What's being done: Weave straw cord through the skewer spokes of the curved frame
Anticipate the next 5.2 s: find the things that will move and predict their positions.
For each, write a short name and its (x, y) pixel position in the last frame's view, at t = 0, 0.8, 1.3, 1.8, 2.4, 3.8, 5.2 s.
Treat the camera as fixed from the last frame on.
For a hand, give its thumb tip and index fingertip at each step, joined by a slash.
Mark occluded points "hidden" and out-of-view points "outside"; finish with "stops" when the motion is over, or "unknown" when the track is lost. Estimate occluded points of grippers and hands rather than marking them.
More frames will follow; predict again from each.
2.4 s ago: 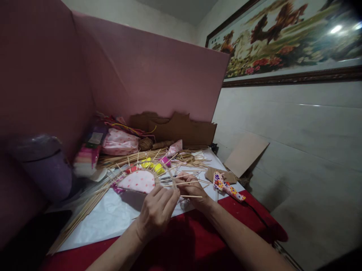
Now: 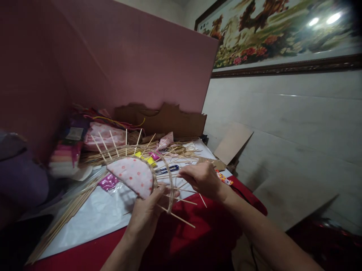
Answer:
semicircular polka-dot frame with skewer spokes: (143, 171) (142, 171) (140, 172) (141, 173) (143, 172) (150, 172) (151, 171)
thin straw cord strand: (176, 180) (174, 180) (174, 180) (174, 180) (173, 179) (180, 175) (178, 171)
right hand: (181, 174)/(181, 176) (180, 173)/(181, 176) (181, 175)/(183, 178) (184, 175)/(183, 177) (184, 177)/(181, 179) (182, 168)/(183, 171) (180, 164)/(181, 170)

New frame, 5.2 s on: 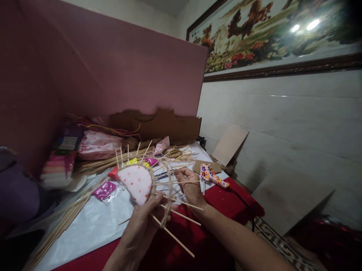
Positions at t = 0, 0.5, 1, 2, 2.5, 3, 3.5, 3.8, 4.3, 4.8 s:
semicircular polka-dot frame with skewer spokes: (146, 178) (146, 177) (150, 176) (158, 178) (157, 177) (145, 193) (130, 212) (125, 219) (120, 224) (120, 225)
thin straw cord strand: (173, 177) (178, 175) (184, 173) (182, 172) (183, 173) (175, 182) (167, 190) (165, 197) (163, 204) (163, 205)
left hand: (166, 194)/(164, 195) (165, 195)/(165, 196) (169, 197)/(167, 199) (174, 200)/(173, 205) (174, 199)/(174, 198) (160, 226)/(165, 230) (148, 249)/(154, 252) (142, 263)/(151, 265) outside outside

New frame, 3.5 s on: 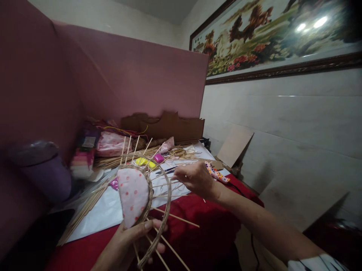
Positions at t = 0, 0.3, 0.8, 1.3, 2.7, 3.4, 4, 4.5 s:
semicircular polka-dot frame with skewer spokes: (143, 193) (139, 197) (136, 200) (136, 202) (134, 205) (134, 206) (131, 223) (132, 227)
thin straw cord strand: (172, 178) (171, 183) (169, 187) (169, 188) (168, 194) (167, 198) (167, 205) (171, 199)
left hand: (158, 219)/(162, 224) (153, 227)/(160, 232) (149, 234)/(157, 239) (149, 236)/(158, 239) (145, 245)/(153, 252) (132, 241)/(139, 204) (128, 222)/(131, 205) unknown
right hand: (172, 177)/(178, 179) (171, 180)/(177, 183) (171, 184)/(177, 187) (172, 184)/(177, 187) (172, 189)/(178, 194) (171, 192)/(175, 199) (172, 196)/(175, 199) (182, 181)/(183, 184)

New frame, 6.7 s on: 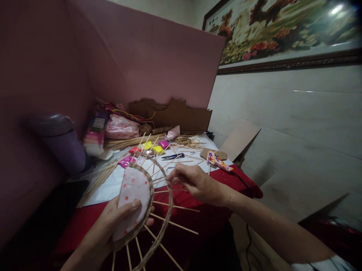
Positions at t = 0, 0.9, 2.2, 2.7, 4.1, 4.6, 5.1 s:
semicircular polka-dot frame with skewer spokes: (145, 204) (142, 205) (145, 208) hidden (149, 211) (147, 213) (142, 217)
thin straw cord strand: (168, 182) (171, 183) (178, 204) (178, 202) (177, 189) (176, 191) (179, 191)
left hand: (146, 202)/(144, 197) (143, 202)/(142, 198) (146, 206)/(145, 205) unknown
right hand: (178, 179)/(172, 182) (179, 181)/(177, 186) (186, 191)/(184, 196) (180, 188)/(186, 192) (181, 180)/(182, 184) (179, 182)/(183, 185) (183, 182)/(185, 184)

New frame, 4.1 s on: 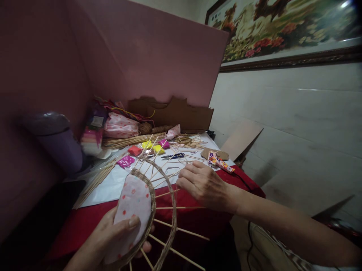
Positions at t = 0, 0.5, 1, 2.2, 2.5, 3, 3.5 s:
semicircular polka-dot frame with skewer spokes: (146, 215) (145, 217) (139, 221) (145, 225) (147, 224) (148, 222) (146, 220)
left hand: (144, 218)/(146, 215) (142, 224)/(145, 220) (136, 222)/(144, 216) (142, 227)/(145, 224) (143, 224)/(147, 225) (142, 221)/(147, 215) (141, 224)/(153, 222)

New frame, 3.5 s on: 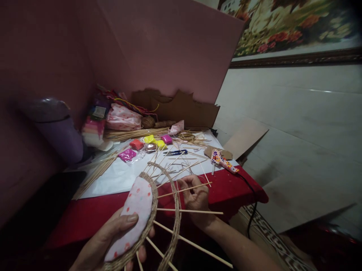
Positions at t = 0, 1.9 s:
semicircular polka-dot frame with skewer spokes: (147, 216) (152, 163)
left hand: (141, 220)/(153, 217) (152, 160)/(153, 155)
right hand: (180, 181)/(180, 185) (172, 194)/(176, 174)

